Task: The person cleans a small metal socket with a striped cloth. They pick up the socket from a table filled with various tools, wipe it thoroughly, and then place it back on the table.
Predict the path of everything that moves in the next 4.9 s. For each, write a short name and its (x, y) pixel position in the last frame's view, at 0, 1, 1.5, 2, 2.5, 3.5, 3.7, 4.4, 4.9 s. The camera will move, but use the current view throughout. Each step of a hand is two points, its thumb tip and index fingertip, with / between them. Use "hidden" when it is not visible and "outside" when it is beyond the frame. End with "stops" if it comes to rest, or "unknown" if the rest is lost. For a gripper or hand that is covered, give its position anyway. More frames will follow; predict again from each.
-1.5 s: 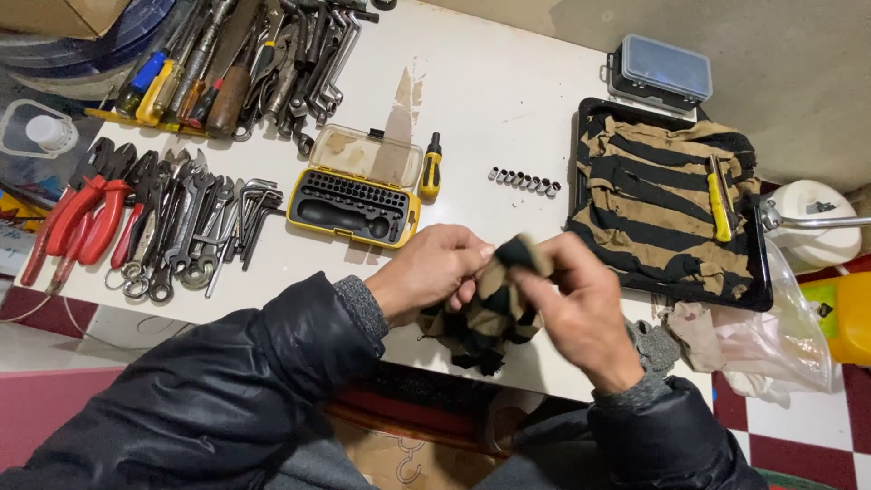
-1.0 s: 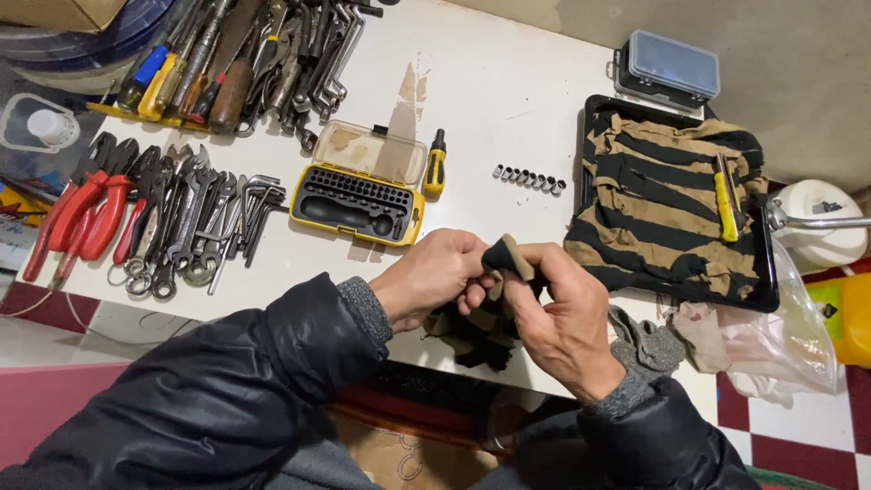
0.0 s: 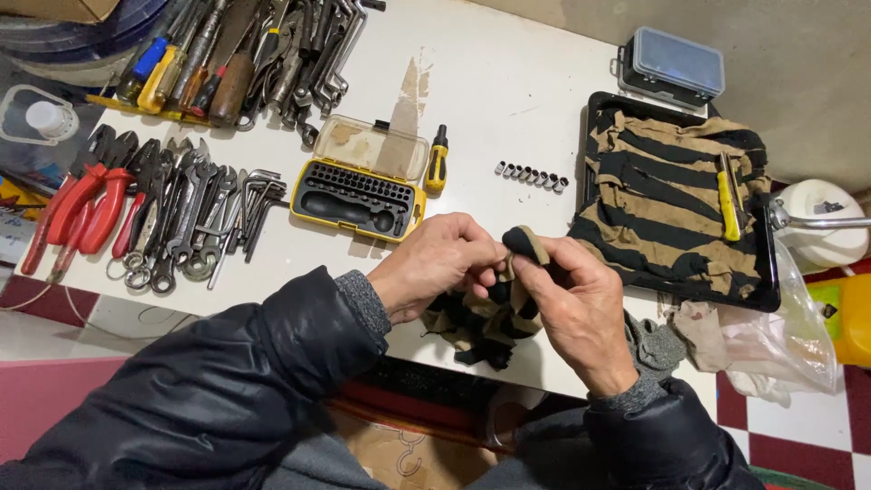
black and tan striped cloth: (498, 308) (499, 306) (512, 301) (496, 311) (512, 290) (502, 311) (511, 308) (499, 311) (508, 310)
left hand: (500, 255)/(497, 260) (506, 243)/(506, 245) (512, 258)/(514, 254) (506, 254)/(505, 261) (508, 242)/(507, 243) (509, 252)/(511, 259) (519, 260)/(518, 257) (507, 242)/(512, 259) (511, 265)/(514, 265)
right hand: (520, 261)/(520, 244) (522, 261)/(518, 242) (532, 257)/(528, 248) (522, 258)/(510, 243) (554, 237)/(547, 223) (523, 270)/(523, 260) (529, 259)/(529, 257) (523, 261)/(521, 243) (517, 274)/(513, 268)

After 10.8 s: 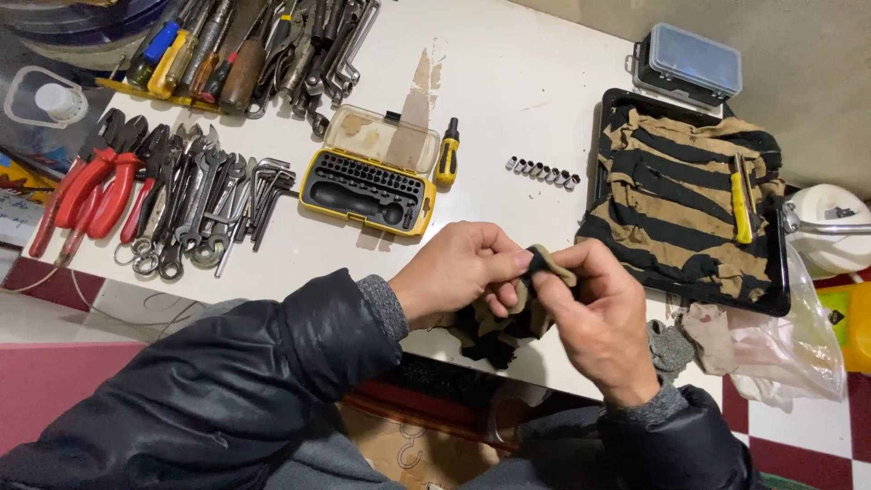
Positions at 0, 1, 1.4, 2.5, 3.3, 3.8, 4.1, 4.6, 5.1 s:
black and tan striped cloth: (509, 316) (513, 314) (514, 315) (502, 320) (524, 289) (508, 305) stops
left hand: (531, 260)/(525, 269) (535, 254)/(535, 260) (528, 268)/(531, 267) (529, 261)/(528, 267) (519, 239)/(518, 241) (517, 248)/(519, 254) (522, 268)/(522, 265) (520, 267)/(525, 267) (520, 261)/(522, 256)
right hand: (537, 276)/(538, 270) (547, 272)/(545, 268) (538, 277)/(536, 275) (540, 275)/(539, 272) (577, 238)/(581, 232) (539, 264)/(534, 247) (537, 269)/(531, 254) (532, 282)/(531, 266) (535, 271)/(533, 250)

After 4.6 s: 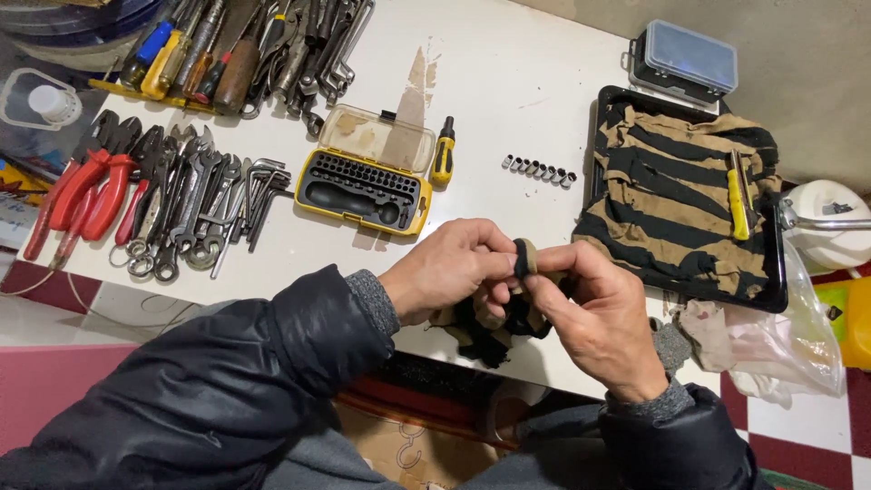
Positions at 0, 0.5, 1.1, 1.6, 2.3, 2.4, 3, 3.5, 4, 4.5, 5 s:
black and tan striped cloth: (506, 310) (508, 305) (506, 294) (510, 287) (502, 300) (501, 301) (511, 302) (505, 306) (513, 305) (516, 310) (508, 297)
left hand: (518, 264)/(523, 264) (518, 258)/(519, 254) (507, 244)/(517, 242) (497, 232)/(509, 225) (515, 251)/(513, 254) (515, 257)/(513, 258) (518, 259)/(523, 257) (522, 261)/(524, 257) (525, 259)/(532, 252) (526, 267)/(525, 270) (510, 268)/(515, 269)
right hand: (529, 280)/(528, 263) (532, 269)/(531, 247) (524, 274)/(536, 238) (598, 276)/(574, 244) (529, 268)/(527, 243) (523, 271)/(527, 238) (535, 269)/(528, 246) (522, 270)/(524, 259) (534, 272)/(536, 255) (538, 279)/(539, 274) (536, 278)/(529, 272)

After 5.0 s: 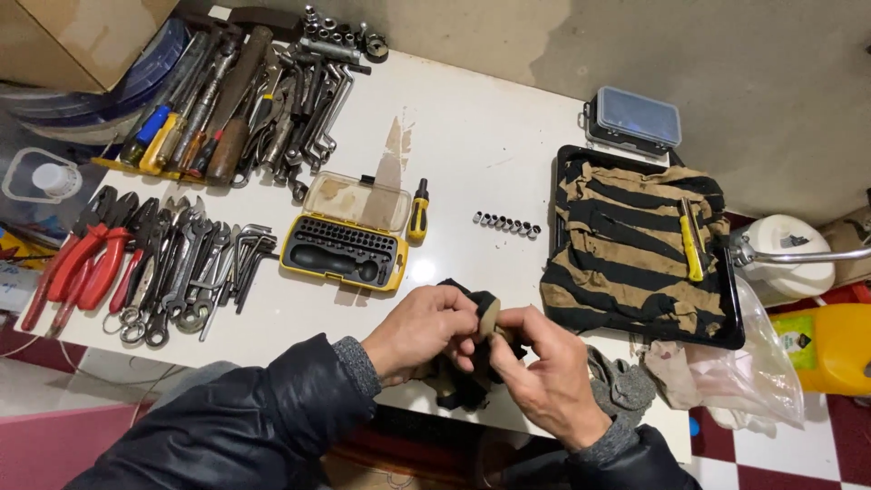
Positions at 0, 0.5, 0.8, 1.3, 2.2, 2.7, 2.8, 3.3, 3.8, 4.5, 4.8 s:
black and tan striped cloth: (471, 354) (471, 348) (473, 347) (476, 339) (473, 348) (480, 346) (484, 346) (480, 347) (481, 346) (485, 342) (477, 344)
small metal socket: hidden hidden hidden (482, 294) hidden hidden hidden hidden hidden (496, 321) hidden
left hand: (475, 324)/(479, 326) (478, 322)/(479, 320) (474, 324)/(473, 323) (471, 292)/(471, 296) (480, 317)/(487, 313) (482, 308)/(491, 309) (483, 308)/(492, 309) (483, 313)/(488, 311) (487, 304)/(496, 300) (492, 313)/(495, 316) (483, 305)/(492, 300)
right hand: (494, 336)/(489, 330) (499, 334)/(496, 327) (498, 337)/(489, 328) (513, 315)/(506, 299) (491, 322)/(485, 315) (491, 321)/(491, 309) (496, 318)/(496, 308) (492, 321)/(492, 313) (492, 320)/(488, 309) (509, 309)/(511, 300) (494, 321)/(492, 316)

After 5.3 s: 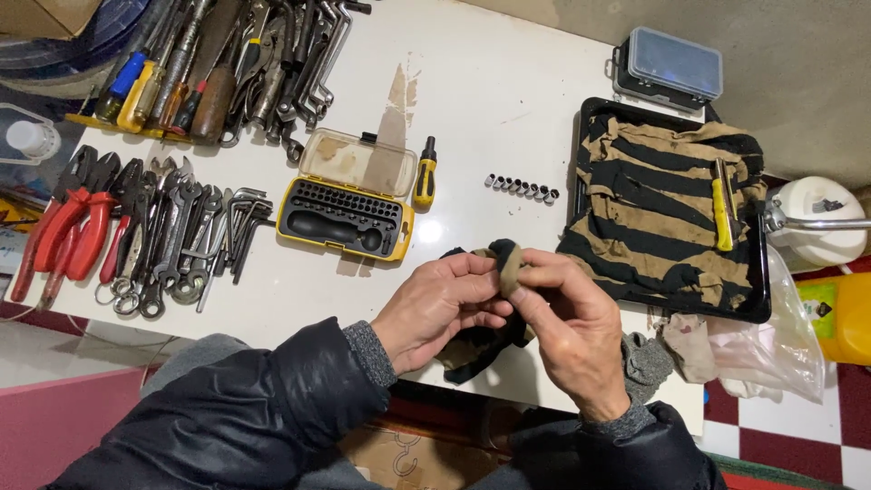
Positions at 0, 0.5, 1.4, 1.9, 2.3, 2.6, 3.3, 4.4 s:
left hand: (500, 282)/(507, 273) (504, 289)/(499, 277) (513, 285)/(521, 292) (511, 284)/(524, 285) (504, 279)/(517, 281) (503, 277)/(518, 268) (505, 278)/(512, 286) (505, 278)/(516, 294)
right hand: (518, 292)/(516, 280) (523, 290)/(520, 273) (531, 274)/(533, 264) (531, 275)/(534, 266) (512, 288)/(509, 279) (517, 291)/(510, 272) (518, 288)/(513, 276) (525, 282)/(521, 270)

